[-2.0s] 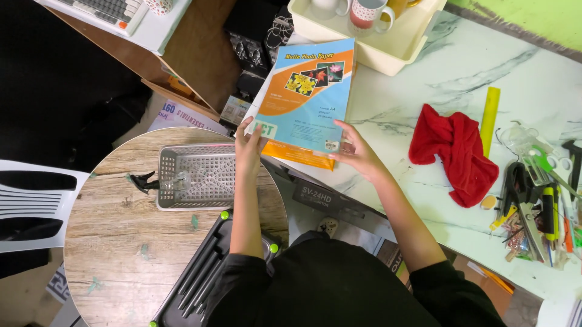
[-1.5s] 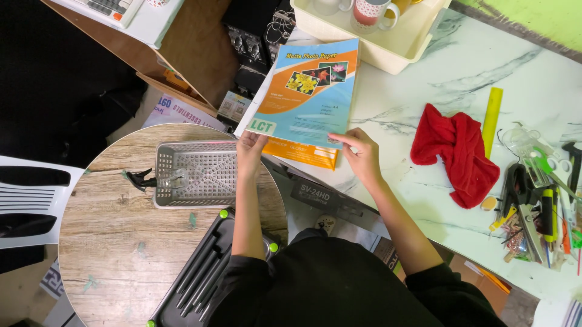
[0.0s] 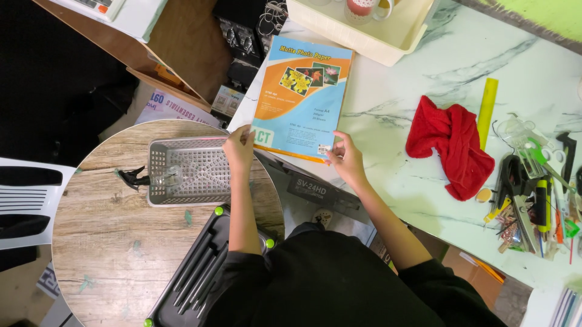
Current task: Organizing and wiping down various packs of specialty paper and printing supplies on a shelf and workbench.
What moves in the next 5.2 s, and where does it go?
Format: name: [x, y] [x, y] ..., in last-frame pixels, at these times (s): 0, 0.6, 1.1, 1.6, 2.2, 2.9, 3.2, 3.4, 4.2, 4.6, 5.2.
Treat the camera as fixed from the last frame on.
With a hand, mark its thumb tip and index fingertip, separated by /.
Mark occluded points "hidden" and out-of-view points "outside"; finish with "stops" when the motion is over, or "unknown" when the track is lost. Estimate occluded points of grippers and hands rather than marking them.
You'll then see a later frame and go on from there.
blue and orange matte photo paper packs: [302, 99] [300, 98] [301, 101] [301, 101] [319, 109] [327, 119] [328, 117] [327, 118] [417, 168] outside outside
left hand: [253, 133]/[249, 126] [250, 133]/[246, 125] [251, 136]/[247, 127] [252, 140]/[246, 135] [278, 146]/[273, 147] [296, 156]/[285, 138] [301, 154]/[290, 136] [301, 155]/[292, 140] [358, 197]/[362, 182] [468, 275]/[482, 264] outside
right hand: [327, 153]/[334, 132] [326, 154]/[332, 133] [327, 158]/[332, 136] [328, 150]/[338, 137] [352, 140]/[349, 140] [372, 145]/[378, 124] [374, 143]/[379, 122] [377, 141]/[378, 135] [470, 223]/[459, 216] outside outside

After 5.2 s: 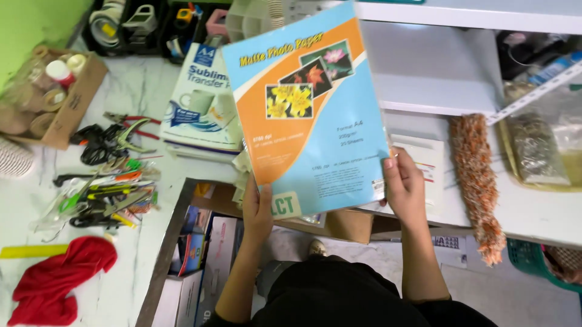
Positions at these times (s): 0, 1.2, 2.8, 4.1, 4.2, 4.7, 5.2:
blue and orange matte photo paper packs: [307, 114] [398, 27] outside hidden hidden hidden hidden
stack of flat white box templates: [242, 177] [242, 177] [242, 177] [242, 177] [242, 177] [302, 135] [293, 151]
left hand: [267, 185]/[266, 164] [325, 30]/[333, 16] outside unknown
right hand: [389, 158]/[377, 155] [501, 24]/[466, 38] outside outside [394, 29]/outside [322, 154]/[319, 135] [321, 163]/[333, 144]

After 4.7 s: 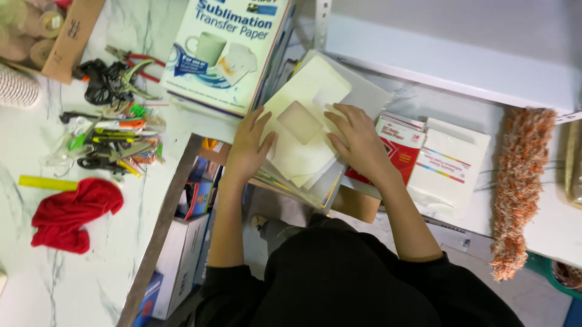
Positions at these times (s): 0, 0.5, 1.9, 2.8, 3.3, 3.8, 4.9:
stack of flat white box templates: [303, 121] [301, 130] [111, 204] outside outside [5, 219] [5, 219]
red cloth: [75, 212] [75, 212] [75, 212] [90, 219] [87, 195] [72, 196] [68, 196]
yellow ruler: [48, 183] [48, 183] [48, 183] [48, 183] [30, 167] [43, 162] [43, 162]
left hand: [275, 135]/[271, 114] [285, 161]/[249, 138] [94, 264]/[97, 250] outside outside [33, 232]/[40, 222] [224, 167]/[226, 155]
right hand: [330, 135]/[328, 111] [329, 140]/[347, 118] [112, 217]/[110, 198] outside [27, 220]/outside [44, 227]/[12, 212] [264, 180]/[264, 162]

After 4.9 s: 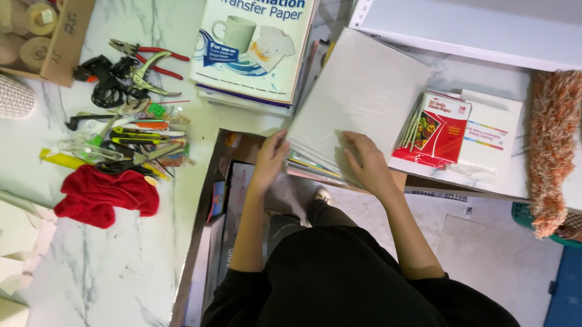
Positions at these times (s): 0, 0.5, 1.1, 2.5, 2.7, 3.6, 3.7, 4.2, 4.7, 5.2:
stack of laminating film and paper packs: [244, 100] [244, 100] [247, 106] [244, 108] [236, 113] [229, 108] [228, 108] [228, 111] [229, 112] [232, 116]
left hand: [286, 143]/[285, 132] [245, 126]/[240, 116] [198, 72]/[204, 81] [200, 71]/[216, 77] [196, 73]/[209, 78] [184, 58]/[201, 70] [178, 56]/[199, 67] [182, 53]/[209, 70] [180, 56]/[206, 75] [186, 59]/[211, 77]
right hand: [347, 151]/[346, 132] [309, 119]/[309, 98] [281, 83]/[294, 75] [277, 78]/[282, 86] [270, 86]/[273, 92] [269, 98]/[280, 107] [271, 95]/[278, 105] [272, 89]/[272, 97] [274, 86]/[271, 94] [276, 83]/[274, 90]

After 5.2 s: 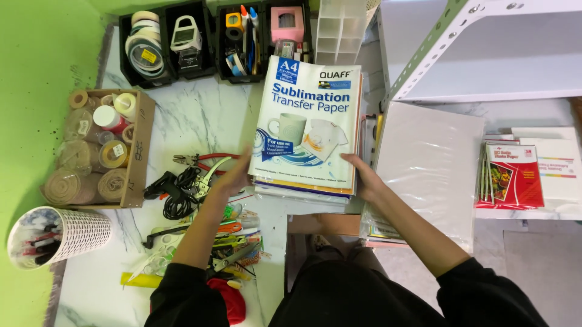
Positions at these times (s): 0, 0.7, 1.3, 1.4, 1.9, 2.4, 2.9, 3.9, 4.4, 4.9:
red cloth: [227, 300] [227, 300] [227, 300] [227, 300] [227, 300] [227, 300] [227, 300] outside outside outside
white sublimation transfer paper pack: [306, 123] [311, 153] [296, 246] [287, 277] outside outside outside outside outside outside
stack of laminating film and paper packs: [302, 192] [330, 232] outside outside outside outside outside outside stops
left hand: [248, 147]/[267, 153] [271, 199]/[282, 194] [290, 326]/[289, 303] outside outside outside outside outside outside outside
right hand: [343, 154]/[335, 156] [358, 176]/[346, 174] [369, 249]/[350, 239] [362, 275]/[342, 262] outside outside outside outside outside outside

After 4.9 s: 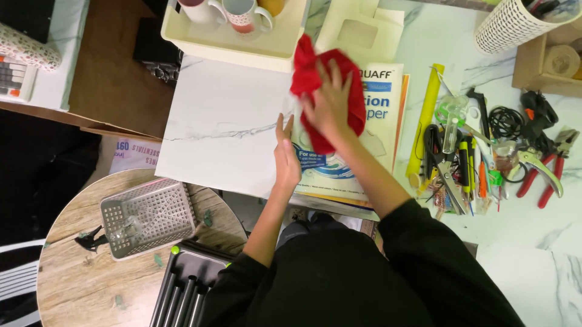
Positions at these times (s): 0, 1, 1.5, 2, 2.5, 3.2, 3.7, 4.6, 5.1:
red cloth: [327, 94] [311, 149] [383, 149] [520, 109] [319, 152] [322, 155] [379, 121] [340, 142] [342, 145]
white sublimation transfer paper pack: [350, 130] [352, 120] [369, 136] [364, 131] [364, 129] [355, 123] [355, 129] [236, 122] [249, 133]
left hand: [285, 138]/[278, 115] [313, 144]/[296, 107] [360, 198]/[368, 151] [324, 188]/[331, 170] [304, 164]/[317, 150] [304, 162]/[317, 148] [304, 163]/[322, 150] [233, 182]/[255, 154] [241, 178]/[261, 160]
right hand: [303, 104]/[311, 94] [302, 166]/[296, 135] [399, 157]/[402, 138] [551, 121]/[569, 107] [326, 172]/[313, 151] [325, 174]/[316, 154] [389, 142]/[385, 121] [350, 150]/[340, 132] [354, 154]/[345, 135]

